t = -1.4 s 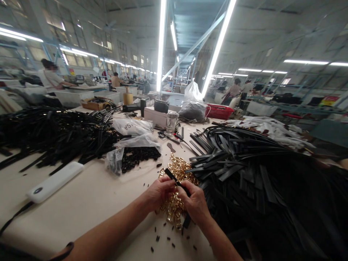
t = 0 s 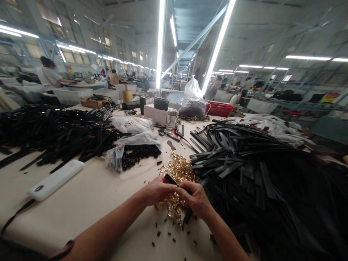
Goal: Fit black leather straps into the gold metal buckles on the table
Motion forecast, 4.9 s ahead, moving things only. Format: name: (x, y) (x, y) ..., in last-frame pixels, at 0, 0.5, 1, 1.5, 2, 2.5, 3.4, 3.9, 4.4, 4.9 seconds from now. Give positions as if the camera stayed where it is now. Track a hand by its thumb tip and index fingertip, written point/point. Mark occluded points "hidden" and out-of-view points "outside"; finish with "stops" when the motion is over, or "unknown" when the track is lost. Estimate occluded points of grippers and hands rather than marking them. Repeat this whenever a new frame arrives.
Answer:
black leather strap: (175, 183) (176, 184) (177, 185) (175, 181) (178, 179) (176, 178) (178, 180) (182, 191) (179, 192) (181, 179)
left hand: (180, 190)/(180, 186) (177, 185)/(176, 185) (177, 185)/(174, 184) (175, 183)/(174, 182) (172, 174)/(177, 180) (179, 182)/(178, 180) (180, 183)/(179, 181) (180, 189)/(182, 185) (179, 192)/(177, 191) (179, 183)/(178, 183)
right hand: (176, 189)/(181, 197) (180, 189)/(184, 197) (179, 189)/(183, 197) (179, 187)/(182, 196) (183, 181)/(186, 192) (180, 183)/(180, 192) (181, 183)/(187, 194) (180, 189)/(181, 199) (188, 183)/(186, 182) (177, 184)/(175, 179)

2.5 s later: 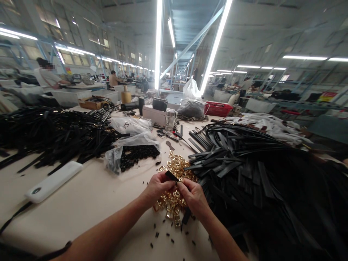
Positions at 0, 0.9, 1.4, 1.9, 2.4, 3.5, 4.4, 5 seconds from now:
black leather strap: (175, 178) (176, 181) (180, 191) (177, 192) (179, 179) (186, 167) (183, 168) (181, 171)
small black keeper loop: hidden hidden hidden hidden hidden hidden (137, 160) (164, 165)
left hand: (177, 183)/(176, 180) (178, 183)/(177, 181) (178, 189)/(180, 185) (177, 192)/(175, 191) (177, 183)/(176, 183) (162, 167)/(162, 168) (134, 164)/(138, 162) (167, 169)/(162, 169)
right hand: (178, 183)/(178, 192) (180, 183)/(186, 194) (178, 190)/(180, 200) (186, 183)/(184, 182) (175, 185)/(173, 179) (185, 178)/(179, 181) (182, 180)/(179, 186) (181, 181)/(179, 188)

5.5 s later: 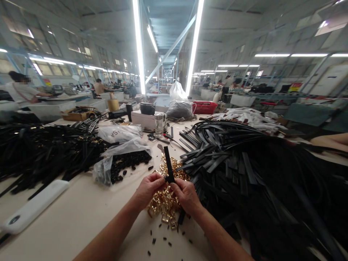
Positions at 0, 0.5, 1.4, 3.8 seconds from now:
black leather strap: (170, 173) (167, 175) (169, 174) (162, 174)
left hand: (165, 180)/(162, 182) (167, 184)/(167, 178) (170, 187)/(170, 183) (171, 181)/(171, 182)

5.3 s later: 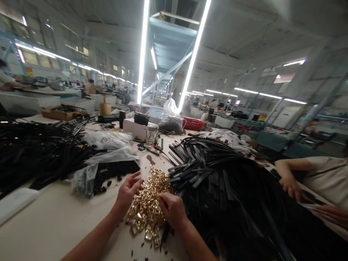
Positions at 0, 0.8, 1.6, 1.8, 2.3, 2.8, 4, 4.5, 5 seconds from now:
black leather strap: hidden (171, 177) (152, 190) (154, 190) (154, 193) (155, 193) (159, 194) (157, 191) (156, 195)
left hand: (142, 180)/(140, 173) (143, 181)/(142, 176) (148, 186)/(147, 185) (145, 182)/(145, 178) (148, 185)/(148, 179) (149, 186)/(150, 179) (153, 192)/(153, 193) (149, 187)/(149, 195) (151, 190)/(150, 196)
right hand: (160, 199)/(157, 200) (174, 179)/(170, 176) (158, 192)/(153, 183) (157, 194)/(155, 187) (154, 196)/(155, 192) (156, 196)/(155, 192) (159, 197)/(159, 201) (162, 195)/(162, 199) (156, 198)/(155, 192)

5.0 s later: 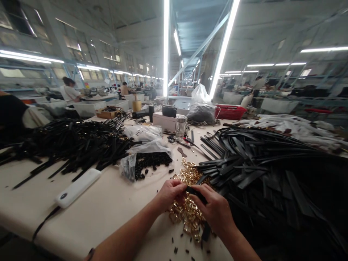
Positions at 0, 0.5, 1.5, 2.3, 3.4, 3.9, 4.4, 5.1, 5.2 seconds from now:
left hand: (187, 185)/(186, 191) (187, 185)/(186, 192) (154, 167)/(156, 166) (153, 168)/(155, 168) (191, 187)/(189, 184) (193, 189)/(192, 188) (198, 198)/(195, 196) (187, 183)/(185, 181) (180, 176)/(179, 175)
right hand: (193, 194)/(191, 188) (199, 195)/(197, 197) (203, 191)/(203, 196) (200, 193)/(199, 195) (198, 191)/(196, 192) (196, 193)/(196, 197) (192, 197)/(193, 178) (198, 195)/(197, 196) (200, 193)/(198, 194)

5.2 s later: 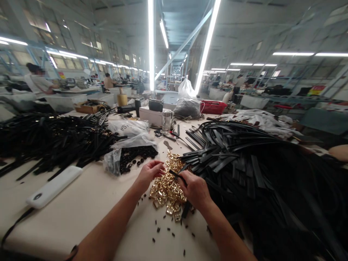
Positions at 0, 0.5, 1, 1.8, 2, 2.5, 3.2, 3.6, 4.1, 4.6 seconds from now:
black leather strap: (177, 175) (179, 175) (182, 176) (220, 177) (212, 185) (204, 188) (183, 174) (181, 171) (182, 171) (179, 170)
left hand: (164, 165)/(163, 165) (151, 158)/(150, 158) (156, 168)/(156, 168) (159, 176)/(160, 173) (159, 176)/(160, 173) (160, 176)/(161, 174) (167, 170)/(166, 164) (167, 172)/(169, 162) (167, 171)/(168, 162) (176, 178)/(175, 166)
right hand: (181, 178)/(179, 179) (180, 178)/(181, 180) (182, 179)/(183, 181) (226, 165)/(220, 171) (222, 168)/(217, 172) (210, 168)/(206, 175) (185, 174)/(186, 180) (183, 172)/(184, 178) (183, 171)/(184, 177) (179, 173)/(178, 175)

